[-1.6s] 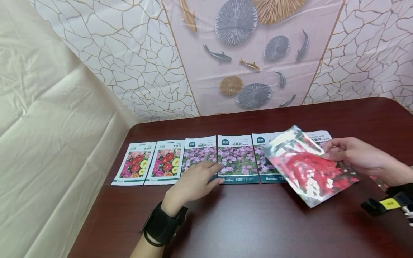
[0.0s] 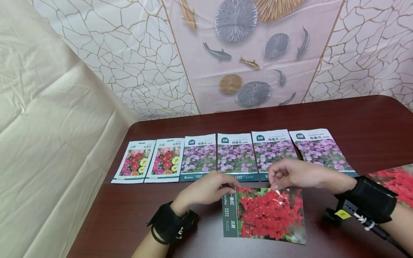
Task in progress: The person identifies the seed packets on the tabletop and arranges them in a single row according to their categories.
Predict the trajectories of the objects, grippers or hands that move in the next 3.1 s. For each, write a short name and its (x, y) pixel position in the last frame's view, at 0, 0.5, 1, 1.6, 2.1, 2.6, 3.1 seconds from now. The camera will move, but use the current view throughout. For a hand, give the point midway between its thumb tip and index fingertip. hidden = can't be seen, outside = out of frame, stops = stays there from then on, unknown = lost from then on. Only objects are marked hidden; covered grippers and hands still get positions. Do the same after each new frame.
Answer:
red salvia seed packet: (264, 214) (261, 194) (252, 169) (256, 167) (258, 166) (260, 163) hidden
left hand: (242, 189) (235, 180) (230, 168) (233, 169) (235, 171) (238, 174) unknown
right hand: (275, 186) (297, 156) (299, 167) (281, 178) (283, 177) (284, 171) unknown

